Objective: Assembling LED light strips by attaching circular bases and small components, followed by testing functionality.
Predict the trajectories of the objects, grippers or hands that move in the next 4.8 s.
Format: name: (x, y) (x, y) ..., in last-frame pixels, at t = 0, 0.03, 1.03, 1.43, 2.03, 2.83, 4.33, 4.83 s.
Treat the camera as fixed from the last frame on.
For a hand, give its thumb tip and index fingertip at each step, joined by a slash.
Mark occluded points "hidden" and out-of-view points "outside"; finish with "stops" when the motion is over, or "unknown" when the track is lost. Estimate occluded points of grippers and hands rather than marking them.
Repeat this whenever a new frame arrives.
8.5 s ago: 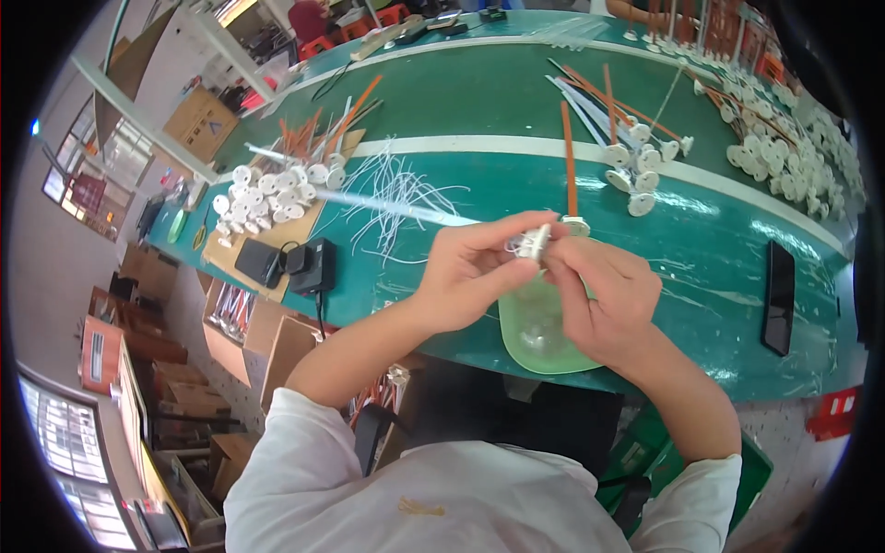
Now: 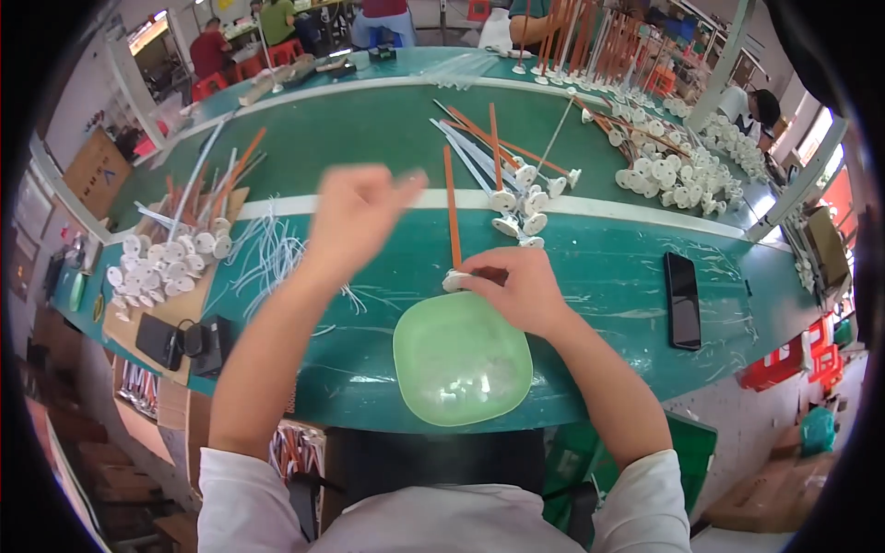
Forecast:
LED strip with round white base: (452, 224) (449, 220) (397, 198) (415, 200) (379, 190) (350, 244) (351, 266) (354, 279)
left hand: (379, 167)/(360, 211) (407, 194)/(380, 227) (436, 332)/(461, 278) (430, 320)/(464, 282) (421, 259)/(424, 219) (414, 276)/(406, 225) (433, 306)/(443, 251) (446, 321)/(447, 259)
right hand: (470, 285)/(471, 273) (468, 280)/(467, 267) (463, 317)/(457, 302) (462, 318)/(460, 306) (481, 329)/(473, 318) (468, 299)/(463, 288) (461, 308)/(460, 298) (465, 304)/(464, 300)

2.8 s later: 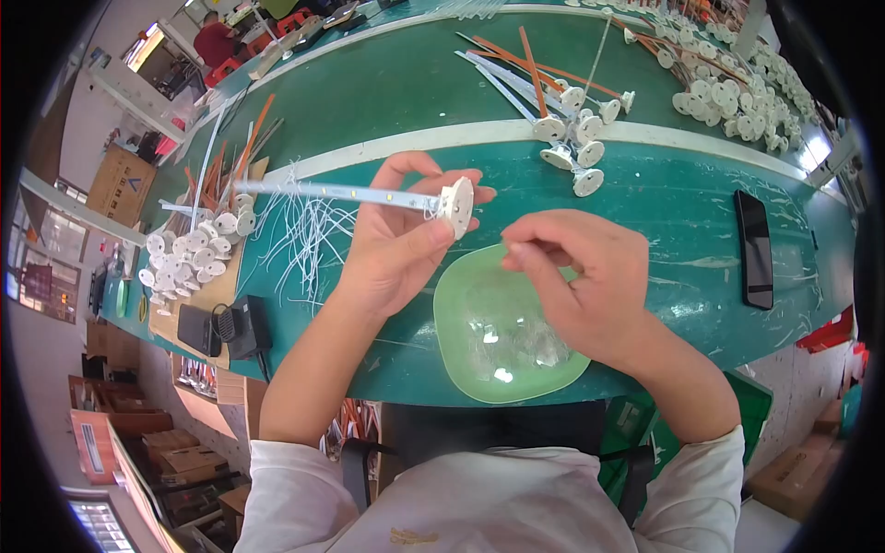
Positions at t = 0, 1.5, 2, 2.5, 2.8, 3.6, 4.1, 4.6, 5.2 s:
LED strip with round white base: (371, 196) (373, 222) (380, 237) (383, 224) (394, 224) hidden hidden hidden hidden
LED strip with round white base: (536, 83) (536, 83) (536, 83) (536, 83) (536, 83) (536, 83) (536, 83) (534, 86) (457, 119)
left hand: (452, 226)/(439, 165) (479, 262)/(487, 191) (496, 278)/(494, 201) (474, 251)/(480, 193) (486, 255)/(490, 198) (184, 203)/(179, 212) (359, 129)/(337, 149) (533, 141)/(546, 115) (503, 258)/(488, 246)
right hand: (522, 249)/(515, 236) (514, 261)/(511, 249) (519, 257)/(517, 253) (514, 249)/(511, 242) (520, 248)/(517, 243) (511, 254)/(526, 256) (503, 248)/(538, 259) (518, 228)/(540, 232) (523, 252)/(516, 230)

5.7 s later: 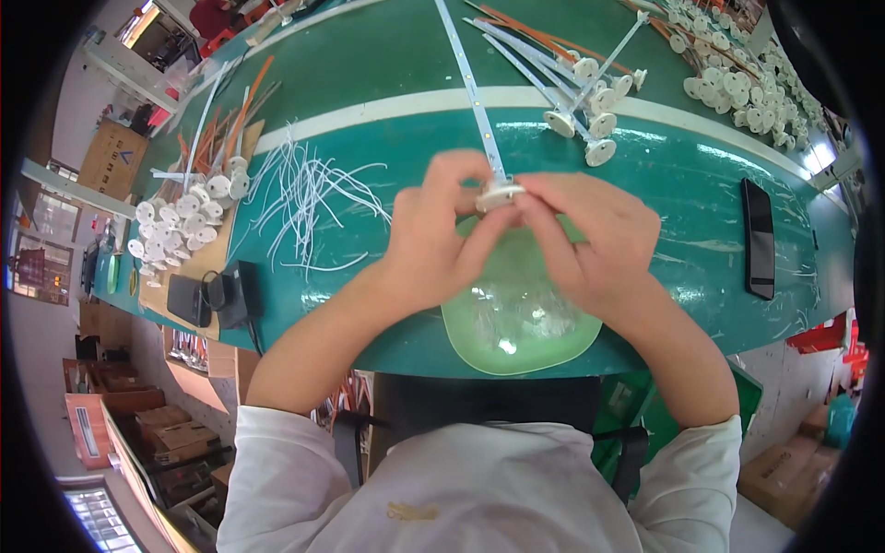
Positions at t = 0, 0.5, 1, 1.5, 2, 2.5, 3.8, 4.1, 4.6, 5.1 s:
LED strip with round white base: (474, 100) (461, 135) (462, 136) (463, 135) (462, 128) (462, 111) (414, 181) (409, 159) (257, 44) (178, 181)
left hand: (515, 209)/(496, 184) (503, 188)/(517, 157) (508, 191)/(522, 163) (511, 190)/(522, 163) (513, 200)/(522, 149) (507, 202)/(513, 167) (507, 219)/(510, 159) (511, 210)/(518, 157) (297, 71)/(295, 48) (169, 184)/(171, 170)
right hand: (533, 200)/(530, 180) (563, 276)/(549, 264) (570, 277)/(564, 267) (570, 277)/(557, 268) (545, 204)/(540, 188) (535, 200)/(531, 183) (547, 203)/(546, 198) (539, 197)/(537, 191) (521, 217)/(522, 199) (504, 249)/(504, 240)

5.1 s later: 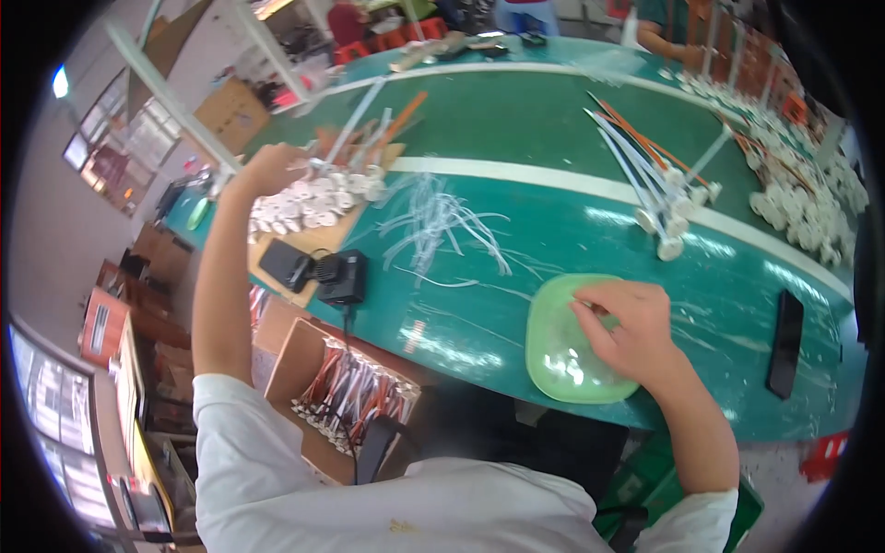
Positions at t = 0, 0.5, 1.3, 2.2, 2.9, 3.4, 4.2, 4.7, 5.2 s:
LED strip with round white base: (625, 177) (625, 177) (623, 175) (583, 193) (596, 177) (593, 173) (545, 180) (562, 194) (552, 194)
left hand: (300, 162)/(305, 151) (608, 334)/(602, 328) (625, 235)/(644, 212) (585, 276)/(596, 251) (580, 286)/(593, 218) (580, 266)/(586, 211) (584, 248)/(600, 235) (589, 266)/(605, 252) (591, 267)/(601, 251)
right hand: (581, 303)/(583, 295) (580, 307)/(585, 256) (608, 269)/(622, 248) (615, 276)/(619, 263) (615, 287)/(615, 276) (616, 291)/(613, 289) (605, 309)/(600, 293) (601, 350)/(593, 335) (598, 331)/(592, 318)

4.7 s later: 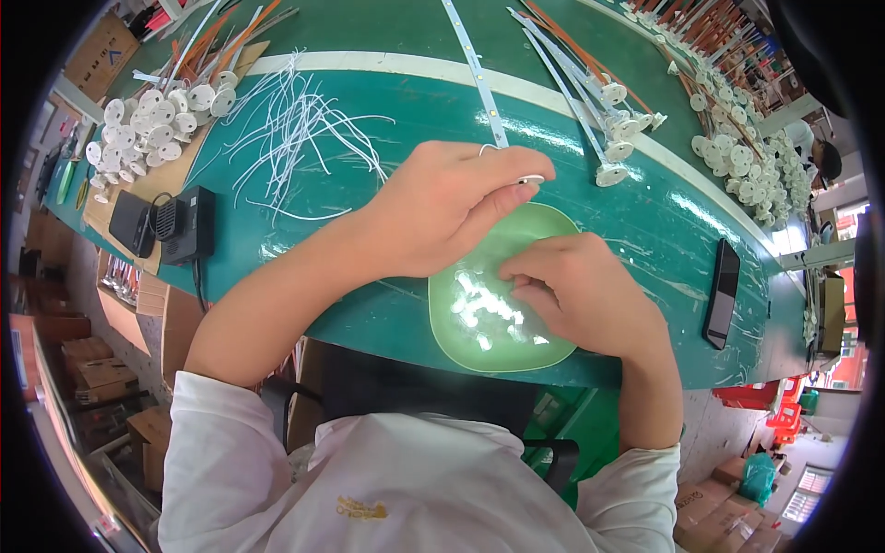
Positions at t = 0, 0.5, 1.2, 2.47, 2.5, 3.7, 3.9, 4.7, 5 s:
LED strip with round white base: (484, 91) (474, 88) (471, 101) (397, 129) (394, 129) outside hidden hidden hidden
LED strip with round white base: (575, 108) (575, 108) (575, 108) (575, 108) (575, 108) (575, 108) (575, 108) (574, 106) (552, 94)
left hand: (522, 191)/(546, 174) (527, 194)/(543, 173) (523, 201)/(526, 159) (514, 212)/(542, 141) (513, 214)/(542, 144) (219, 32)/(226, 18) (151, 70)/(163, 36) (514, 194)/(528, 171) (524, 207)/(545, 163)
right hand: (529, 296)/(518, 277) (528, 275)/(520, 259) (547, 209)/(550, 192) (550, 209)/(562, 201) (550, 210)/(560, 203) (570, 204)/(559, 206) (569, 210)/(559, 222) (603, 183)/(605, 161) (563, 202)/(575, 177)

